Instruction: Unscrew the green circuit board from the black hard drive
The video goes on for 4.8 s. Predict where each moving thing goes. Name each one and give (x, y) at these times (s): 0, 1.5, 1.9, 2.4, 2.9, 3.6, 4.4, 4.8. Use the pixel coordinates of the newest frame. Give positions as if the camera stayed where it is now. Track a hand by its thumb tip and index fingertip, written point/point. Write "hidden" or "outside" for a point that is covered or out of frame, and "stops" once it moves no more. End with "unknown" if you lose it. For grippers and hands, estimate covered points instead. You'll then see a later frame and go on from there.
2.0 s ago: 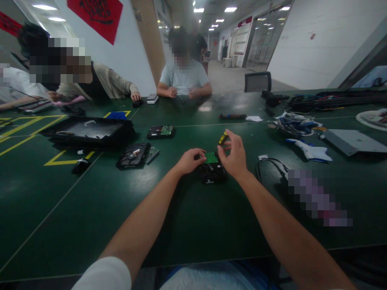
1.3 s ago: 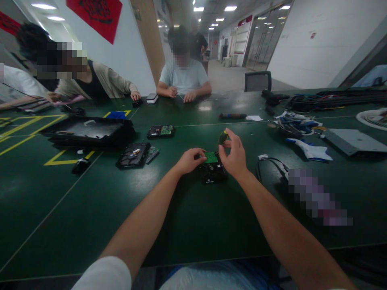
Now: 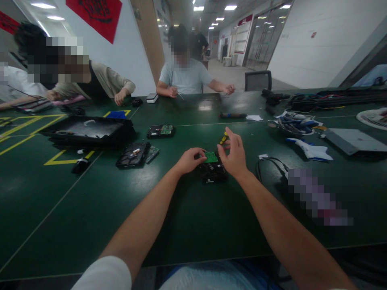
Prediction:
yellow and black screwdriver: (223, 141) (221, 141) (221, 140) (222, 141) (222, 140) (224, 140) (235, 153) (236, 160)
right hand: (220, 146)/(227, 127) (220, 146)/(224, 128) (221, 146)/(225, 127) (221, 146)/(226, 127) (222, 146)/(226, 127) (221, 145)/(228, 128) (232, 144)/(236, 140) (233, 149)/(228, 145)

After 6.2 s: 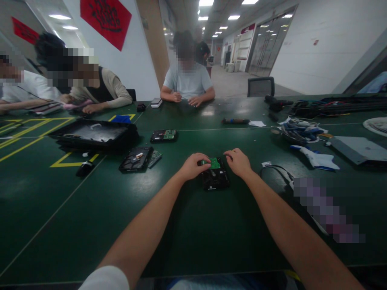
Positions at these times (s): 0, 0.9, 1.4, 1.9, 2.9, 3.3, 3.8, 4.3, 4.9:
yellow and black screwdriver: hidden hidden hidden hidden hidden hidden (247, 189) (243, 193) (232, 161)
right hand: (228, 156)/(225, 153) (227, 159)/(227, 160) (227, 159)/(227, 161) (225, 159)/(224, 160) (220, 161)/(220, 163) (223, 161)/(220, 163) (221, 190)/(225, 180) (218, 193)/(219, 185) (230, 156)/(227, 151)

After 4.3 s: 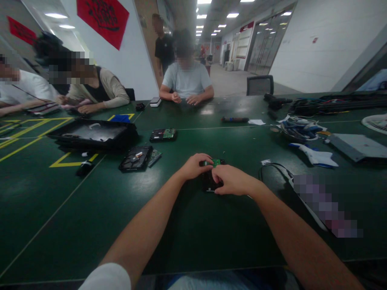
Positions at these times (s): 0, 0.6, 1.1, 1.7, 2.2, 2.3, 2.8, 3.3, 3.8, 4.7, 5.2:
yellow and black screwdriver: (243, 191) (232, 159) (234, 151) (231, 146) (228, 143) (228, 143) (225, 140) (222, 142) stops
right hand: (218, 190)/(219, 183) (229, 154)/(226, 148) (230, 149)/(232, 138) (228, 151)/(236, 133) unknown

